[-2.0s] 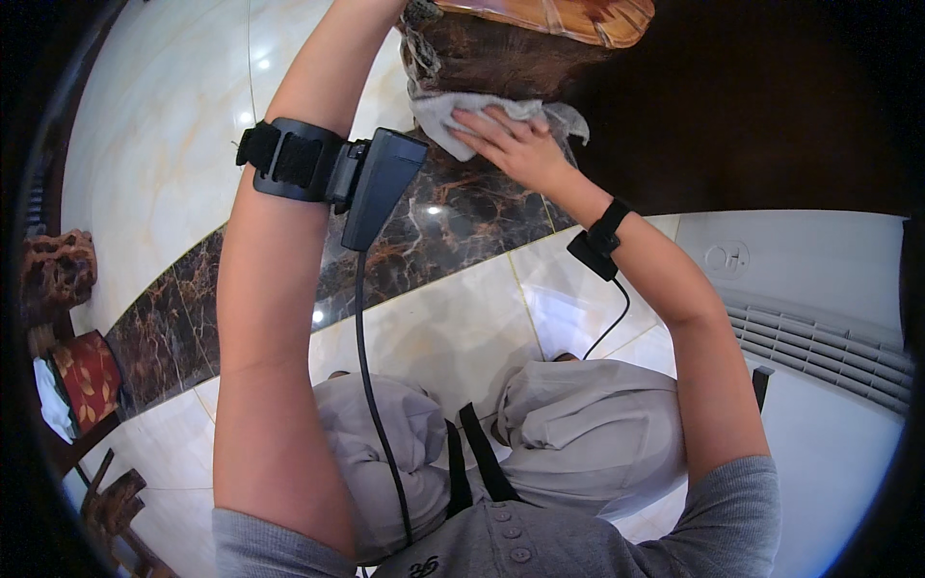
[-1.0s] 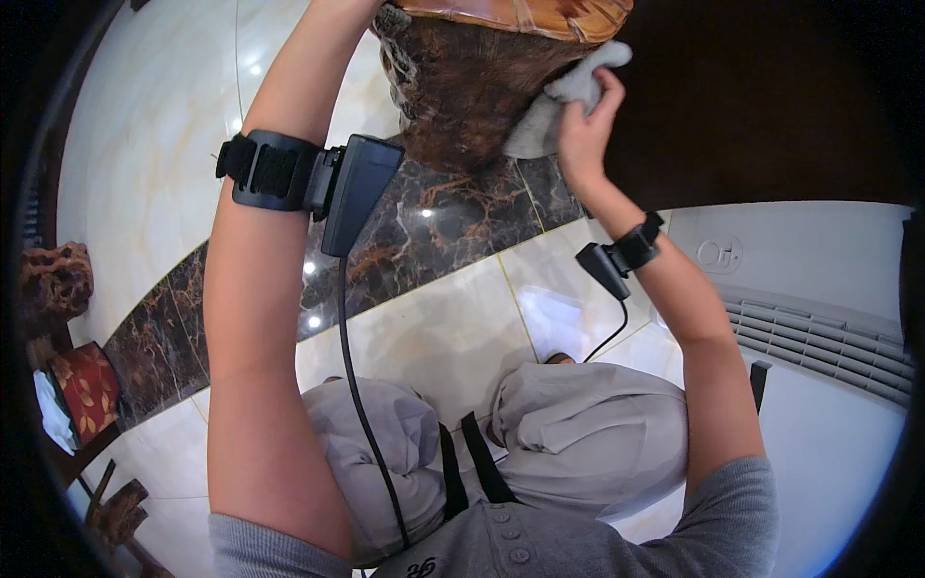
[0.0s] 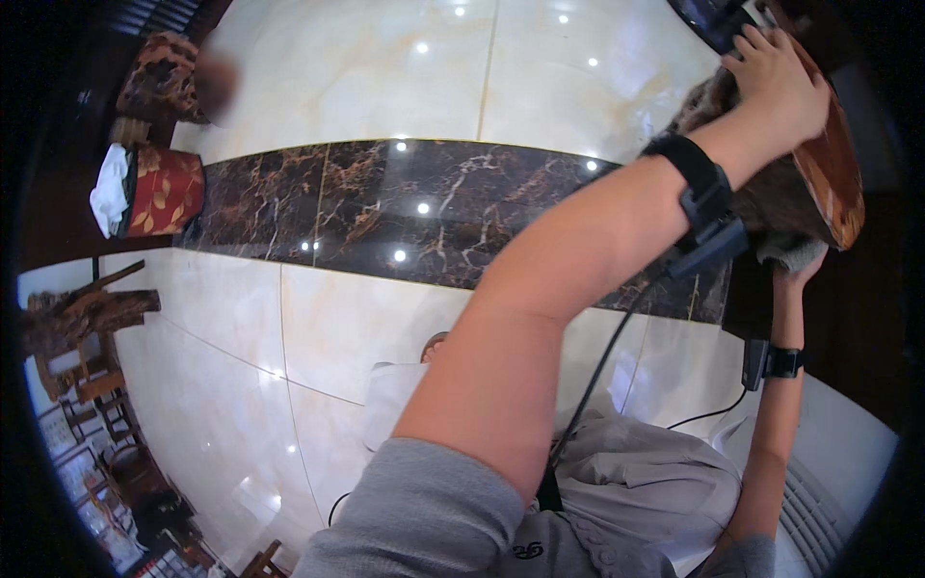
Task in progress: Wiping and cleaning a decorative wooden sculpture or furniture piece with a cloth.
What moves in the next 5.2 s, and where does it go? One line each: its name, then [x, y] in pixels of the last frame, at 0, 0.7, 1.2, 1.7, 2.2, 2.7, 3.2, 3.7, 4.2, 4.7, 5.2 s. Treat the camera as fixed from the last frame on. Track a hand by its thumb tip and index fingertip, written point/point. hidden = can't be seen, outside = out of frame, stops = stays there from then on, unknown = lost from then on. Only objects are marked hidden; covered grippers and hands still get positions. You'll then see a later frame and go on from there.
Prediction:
gray cleaning cloth: [788, 253] [775, 241] [802, 234] [712, 217] [771, 186] [708, 215] [748, 215] [715, 227] [745, 208] [681, 192] [662, 218]
wooden tree-stump stool: [788, 166] [779, 165] [755, 190] [737, 135] [730, 125] [743, 132] [744, 137] [741, 152] [741, 160] [736, 164] [738, 171]
left hand: [816, 88]/[766, 37] [793, 72]/[743, 23] [767, 35]/[732, 14] [756, 20]/[725, 5] [730, 1]/[713, 3] [749, 15]/[721, 5] [756, 24]/[724, 6] [757, 19]/[739, 16] [766, 32]/[745, 24] [769, 33]/[746, 21] [781, 42]/[755, 28]
right hand: [824, 232]/[815, 210] [813, 227]/[803, 206] [818, 205]/[803, 176] [743, 210]/[726, 198] [812, 159]/[787, 133] [739, 206]/[720, 193] [761, 212]/[773, 198] [740, 215]/[734, 207] [705, 221]/[725, 201] [695, 231]/[686, 195] [644, 219]/[633, 189]

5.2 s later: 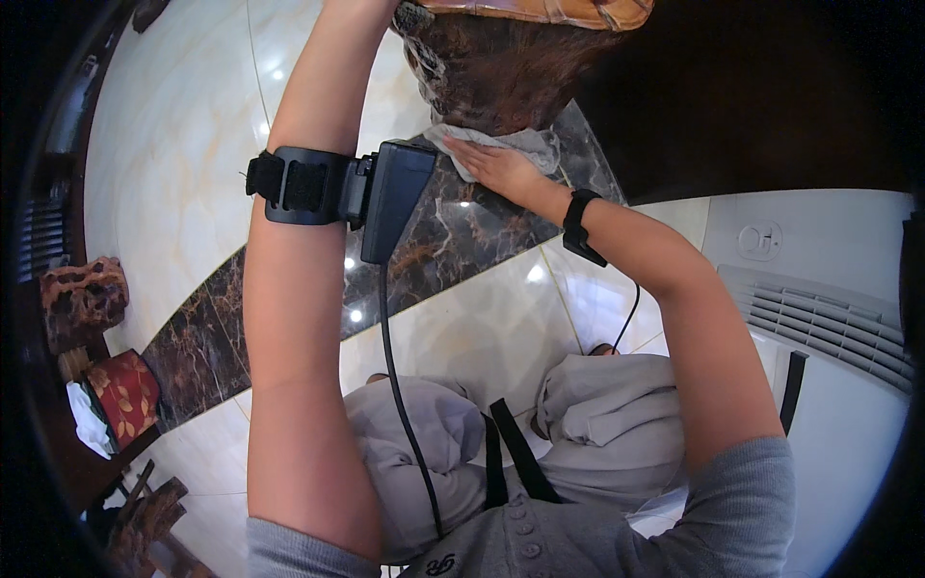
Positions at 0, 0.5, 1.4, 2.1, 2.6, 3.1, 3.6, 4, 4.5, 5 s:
gray cleaning cloth: [503, 147] [575, 146] [641, 18] [623, 39] [590, 75] outside [551, 66] [546, 111] [799, 92] [722, 92]
wooden tree-stump stool: [506, 55] [501, 57] [507, 15] [495, 7] [491, 1] [481, 11] [484, 20] [489, 12] [512, 16] [516, 44]
right hand: [487, 160]/[456, 142] [610, 124]/[599, 116] [686, 11]/outside outside [555, 73]/[610, 45] outside [535, 26]/[521, 25] [561, 80]/[548, 83] [813, 76]/[826, 37] [683, 125]/[676, 88]

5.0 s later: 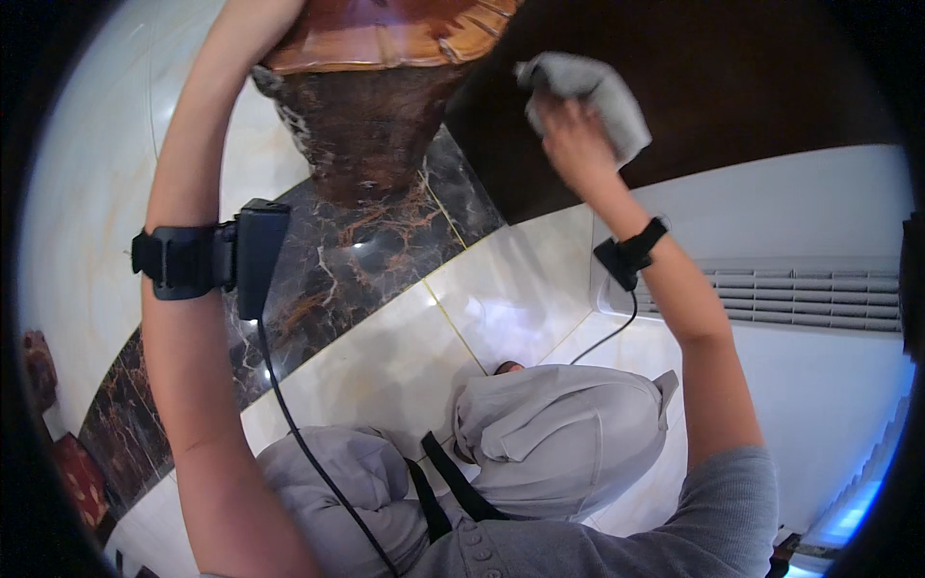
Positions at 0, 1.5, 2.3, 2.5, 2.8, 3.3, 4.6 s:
gray cleaning cloth: [596, 98] [578, 253] [549, 196] [536, 129] [533, 169] [508, 52] [427, 38]
wooden tree-stump stool: [376, 84] [358, 117] [363, 119] [358, 123] [379, 102] [372, 66] [341, 67]
right hand: [556, 137]/[547, 102] [578, 240]/[557, 233] [545, 213]/[528, 199] [530, 142]/[513, 116] [524, 180]/[504, 164] [532, 46]/outside [410, 110]/[386, 46]

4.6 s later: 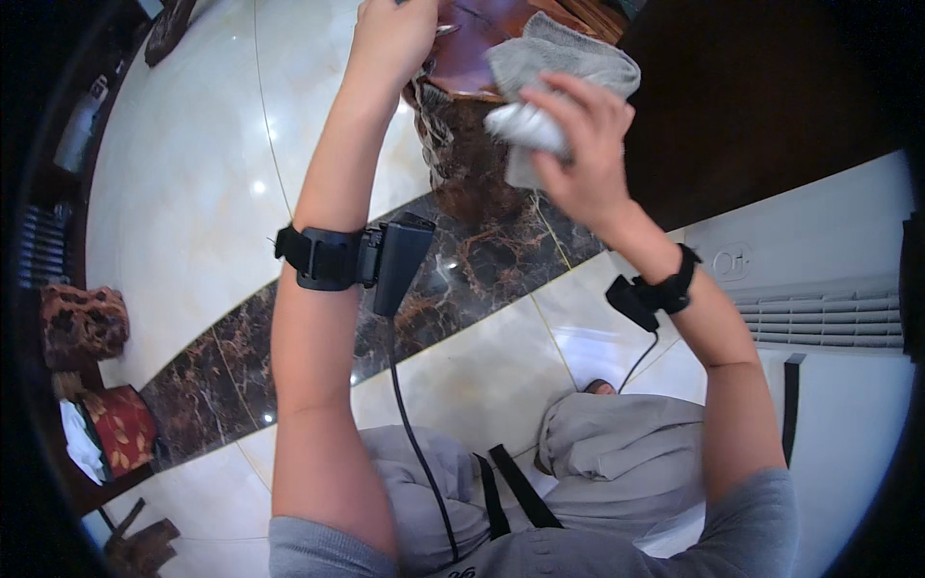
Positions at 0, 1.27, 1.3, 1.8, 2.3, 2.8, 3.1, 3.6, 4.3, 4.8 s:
gray cleaning cloth: [556, 87] [524, 153] [528, 149] [516, 188] [546, 153] [555, 117] [575, 101] [576, 85] [557, 147] [543, 139]
wooden tree-stump stool: [484, 101] [526, 102] [527, 100] [515, 107] [507, 98] [482, 100] [487, 96] [494, 90] [501, 93] [492, 88]
left hand: outside [500, 40]/[447, 9] [501, 41]/[448, 10] [501, 43]/[458, 13] [452, 39]/[429, 7] [418, 37]/[406, 35] [427, 37]/[401, 35] [426, 33]/[406, 36] [418, 36]/[392, 35] [417, 37]/[391, 36]
right hand: [543, 142]/[530, 91] [505, 199]/[482, 168] [510, 194]/[487, 162] [486, 202]/[448, 180] [522, 182]/[489, 160] [547, 57]/[511, 43] [538, 55]/[522, 35] [581, 20]/[574, 5] [593, 111]/[587, 97] [557, 136]/[607, 84]

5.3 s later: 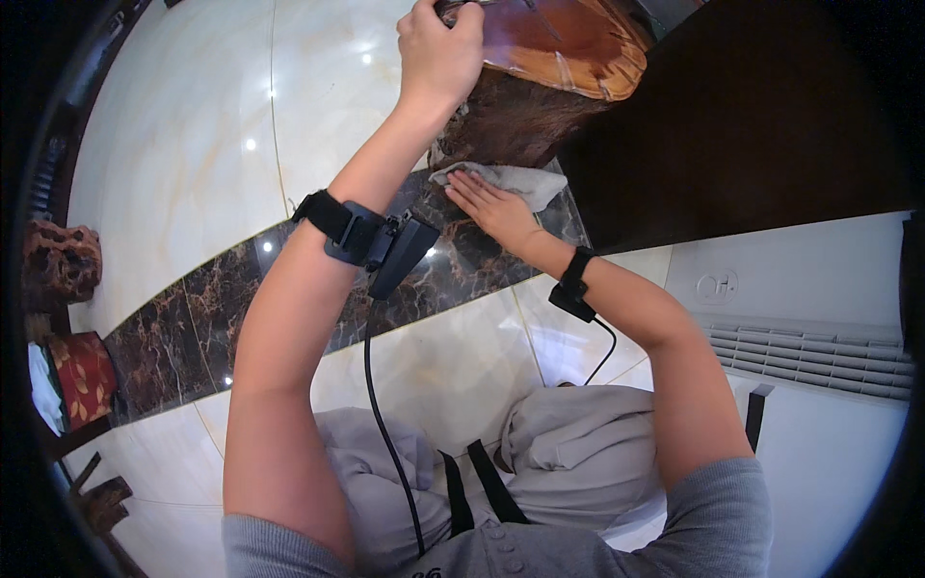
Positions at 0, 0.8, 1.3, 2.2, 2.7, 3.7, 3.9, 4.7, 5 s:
gray cleaning cloth: [513, 184] [536, 204] [559, 161] [539, 174] [540, 160] [534, 155] [515, 206] [582, 99] [542, 157]
wooden tree-stump stool: [532, 79] [523, 86] [521, 89] [526, 85] [521, 98] [503, 86] [518, 79] stops
left hand: outside [479, 8]/outside [466, 8]/outside [461, 2]/outside [451, 2]/outside outside outside outside outside
right hand: [478, 207]/[451, 183] [502, 223]/[481, 204] [522, 173]/[492, 155] [509, 189]/[481, 165] [500, 172]/[476, 150] [567, 126]/[587, 105] [538, 177]/[553, 153] [595, 34]/[589, 24] [555, 117]/[547, 112]

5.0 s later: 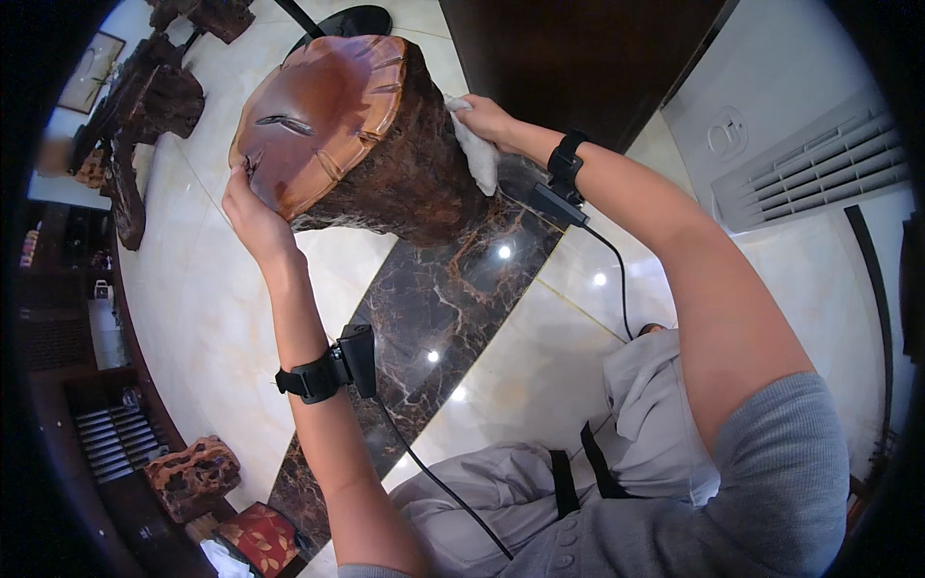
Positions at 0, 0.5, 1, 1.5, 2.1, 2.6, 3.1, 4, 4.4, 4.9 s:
gray cleaning cloth: [476, 149] [435, 75] [442, 90] [460, 116] [456, 91] [473, 144] [454, 140] [470, 185] [448, 148] [519, 207]
right hand: [454, 110]/[448, 109] [383, 15]/outside [390, 34]/[381, 42] [440, 76]/[440, 91] [421, 37]/[411, 50] [446, 102]/[443, 104] [442, 91]/[454, 89] [457, 137]/[471, 116] [433, 97]/[444, 68] [492, 183]/[488, 166]

